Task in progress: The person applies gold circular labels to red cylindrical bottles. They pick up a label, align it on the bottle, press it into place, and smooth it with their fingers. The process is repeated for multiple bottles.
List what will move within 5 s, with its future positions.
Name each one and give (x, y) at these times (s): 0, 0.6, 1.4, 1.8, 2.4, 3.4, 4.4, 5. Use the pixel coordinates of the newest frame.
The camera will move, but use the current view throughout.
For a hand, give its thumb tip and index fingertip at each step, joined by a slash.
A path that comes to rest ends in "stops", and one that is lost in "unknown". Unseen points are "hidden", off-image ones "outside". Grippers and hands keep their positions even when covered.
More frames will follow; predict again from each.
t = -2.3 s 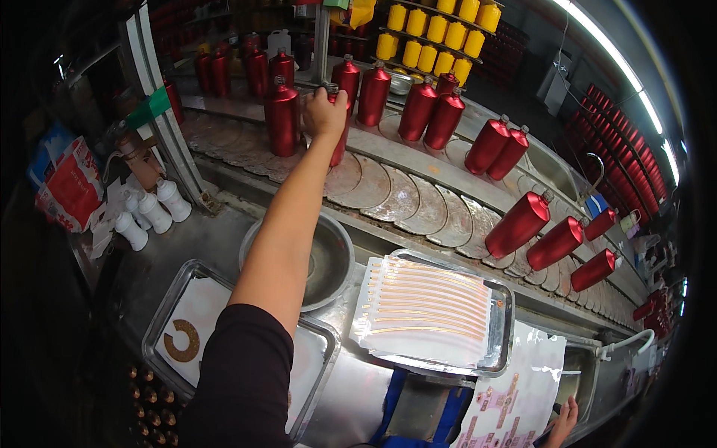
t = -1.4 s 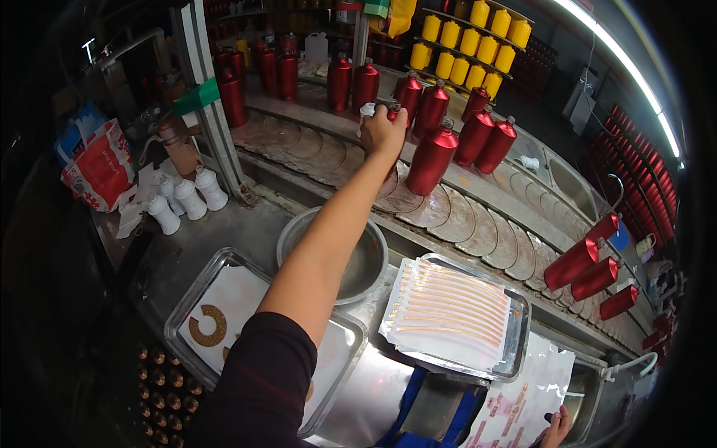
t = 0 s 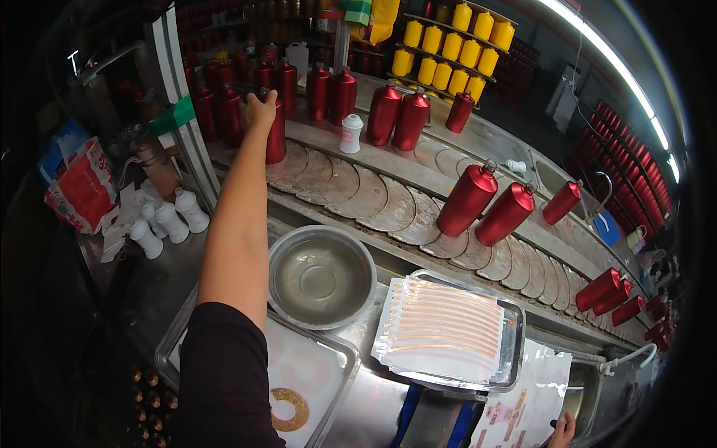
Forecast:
red bottle: (273, 134) (306, 138) (310, 254) outside outside stops
gold C-shaped label: (289, 410) (289, 410) (289, 410) (289, 410) (289, 410) (295, 381) (236, 309) (242, 381)
left hand: (274, 90)/(253, 96) (313, 101)/(295, 106) (255, 195)/(280, 197) (341, 355)/(388, 357) outside/(413, 422) (270, 376)/(239, 333) (220, 305)/(206, 287) (237, 374)/(223, 358)
right hand: (560, 419)/(565, 412) (560, 423)/(564, 416) (512, 401)/(523, 375) outside/(392, 399) outside/(402, 422) outside/(454, 424) outside/(474, 435) outside

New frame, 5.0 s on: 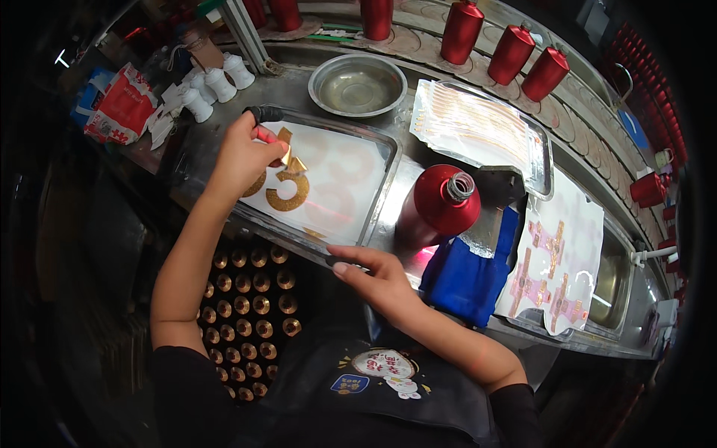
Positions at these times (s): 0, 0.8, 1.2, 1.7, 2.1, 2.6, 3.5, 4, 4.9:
red bottle: (438, 207) (438, 207) (438, 207) (445, 197) (446, 197) (445, 193) (445, 193) (441, 194) (443, 217)
gold C-shaped label: (289, 155) (460, 219) (453, 211) (453, 215) (453, 216) (450, 212) (445, 199) (440, 200) (434, 227)
dark blue scraper: (493, 307) (476, 289) (482, 268) (473, 272) (474, 275) (474, 267) (476, 261) (480, 253) (479, 280)
left hand: (284, 144)/(272, 134) (425, 217)/(410, 194) (418, 201)/(404, 172) (435, 210)/(430, 164) unknown
right hand: (335, 267)/(328, 247) (475, 228)/(489, 189) (469, 218)/(475, 182) (460, 222)/(473, 184) (464, 219)/(474, 180) (460, 213)/(471, 179) (471, 198)/(475, 172) (467, 192)/(469, 166) (467, 217)/(470, 195)

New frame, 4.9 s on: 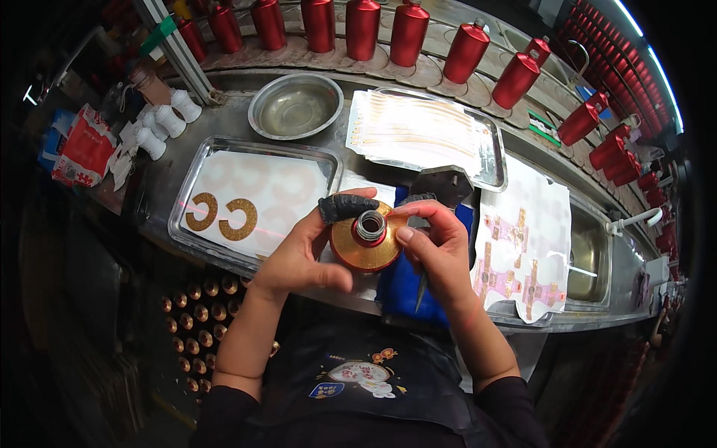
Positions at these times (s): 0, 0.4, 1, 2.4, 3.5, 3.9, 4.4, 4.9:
dark blue scraper: (420, 293) (402, 299) (400, 303) (409, 304) (424, 259) (414, 232) (396, 272) (380, 272)
left hand: (358, 285)/(370, 203) (348, 243)/(359, 199) (342, 239)/(355, 205) (369, 268)/(360, 202) (364, 270)/(360, 206) (366, 269)/(362, 210) (367, 285)/(368, 211) (375, 279)/(365, 212)
right hand: (398, 232)/(400, 209) (376, 255)/(391, 212) (376, 254)/(392, 210) (376, 261)/(383, 217) (411, 257)/(428, 214) (403, 239)/(411, 211) (403, 287)/(394, 278) (383, 294)/(370, 290)

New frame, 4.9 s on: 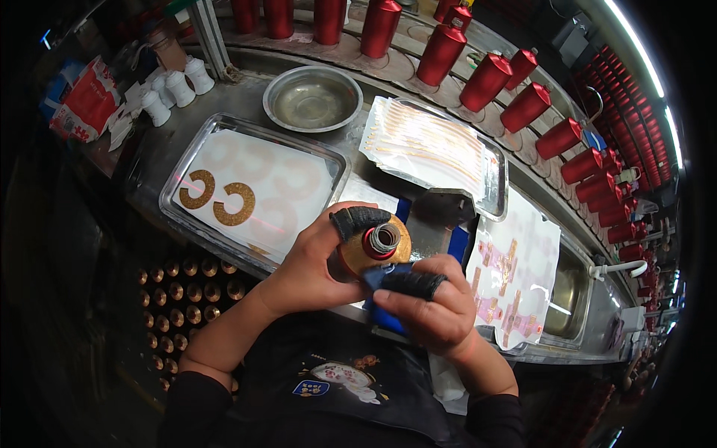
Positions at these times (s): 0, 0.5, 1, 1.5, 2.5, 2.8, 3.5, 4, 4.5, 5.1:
red bottle: (373, 249) (382, 247) (383, 249) (380, 249) (360, 248) (350, 250) (352, 254) (364, 262) (368, 255) (377, 236)
gold C-shaped label: (373, 255) (382, 254) (382, 255) (378, 256) (362, 254) (353, 258) (355, 260) (364, 265) (368, 259) (378, 240)
dark blue scraper: (387, 282) (389, 290) (395, 274) (389, 276) (379, 288) (374, 306) (420, 262) (385, 187) (408, 198) (366, 297)
left hand: (376, 288)/(377, 219) (394, 277)/(367, 223) (378, 294)/(385, 212) (387, 284)/(375, 219) (384, 277)/(351, 226) (381, 279)/(349, 223) (358, 321)/(359, 212) (356, 300)/(372, 210) (366, 296)/(372, 214) (391, 277)/(348, 221)
right hand: (385, 304)/(377, 299) (391, 311)/(381, 295) (401, 290)/(393, 280) (393, 292)/(384, 284) (377, 310)/(374, 294) (378, 309)/(375, 297) (408, 260)/(420, 240) (368, 207)/(369, 188) (400, 207)/(402, 191) (364, 310)/(347, 302)

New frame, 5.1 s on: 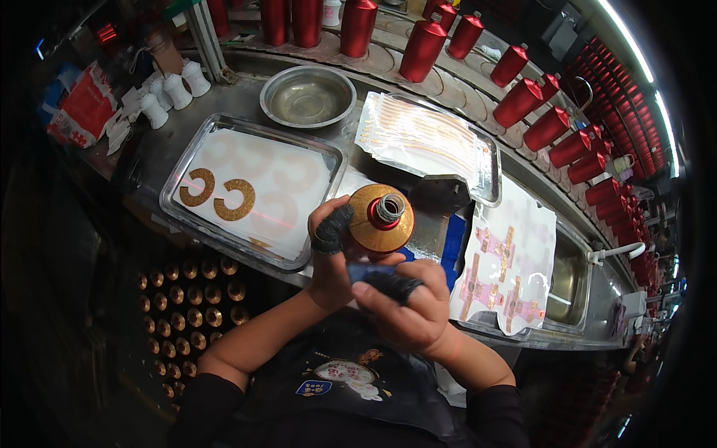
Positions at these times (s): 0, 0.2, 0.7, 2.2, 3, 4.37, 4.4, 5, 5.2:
red bottle: (378, 224) (377, 222) (374, 223) (422, 265) (422, 265) (437, 255) stops
gold C-shaped label: (379, 226) (378, 224) (375, 227) (438, 212) hidden hidden hidden hidden hidden
thin gold strip label: hidden hidden hidden (411, 154) (500, 267) (430, 314) (429, 314) (438, 315) (438, 314)
dark blue scraper: (372, 277) (376, 267) (370, 270) (464, 309) (528, 332) (464, 355) stops
left hand: (394, 260)/(350, 208) (391, 256)/(352, 207) (387, 256)/(339, 202) (362, 144)/(337, 137) (480, 250)/(488, 215) (409, 316)/(415, 252) (409, 318)/(414, 251) (420, 308)/(406, 247) (416, 302)/(407, 247)
right hand: (371, 292)/(354, 281) (381, 286)/(365, 282) (374, 290)/(359, 282) (458, 272)/(462, 246) (516, 285)/(513, 288) (455, 315)/(456, 318) (455, 315)/(456, 318) (461, 319)/(462, 324) (460, 318)/(462, 323)

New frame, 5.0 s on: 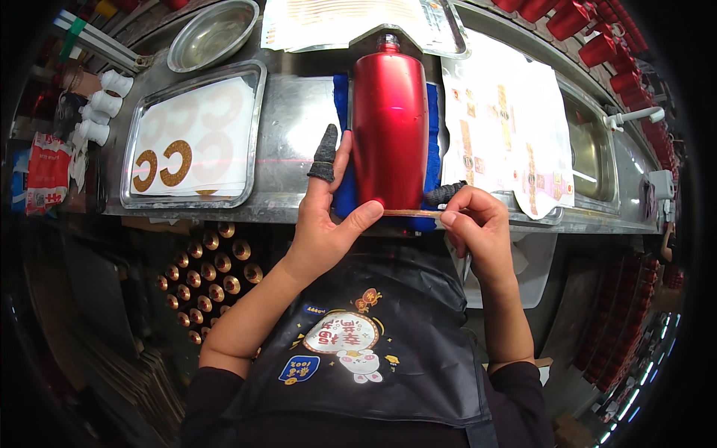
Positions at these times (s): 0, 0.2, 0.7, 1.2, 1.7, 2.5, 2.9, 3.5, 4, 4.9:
thin gold strip label: (408, 213) (406, 212) (405, 213) (404, 212) (400, 212) (404, 212) (401, 214) (399, 212) (399, 215) (386, 214)
dark blue scraper: (466, 267) (465, 266) (462, 262) (456, 262) (450, 259) (447, 260) (461, 273) (450, 258) (457, 272) (447, 265)
left hand: (378, 208)/(341, 137) (369, 202)/(339, 136) (377, 208)/(347, 139) (375, 250)/(379, 213) (358, 242)/(364, 212) (393, 209)/(414, 166) (355, 240)/(356, 209) (390, 231)/(400, 214) (361, 241)/(357, 203) (362, 221)/(358, 177)
right hand: (443, 213)/(448, 219) (442, 211)/(447, 218) (440, 212)/(446, 219) (435, 211)/(441, 217) (430, 210)/(436, 215) (424, 210)/(428, 212) (438, 221)/(444, 224) (429, 211)/(431, 212) (435, 221)/(441, 223) (421, 218)/(426, 218)

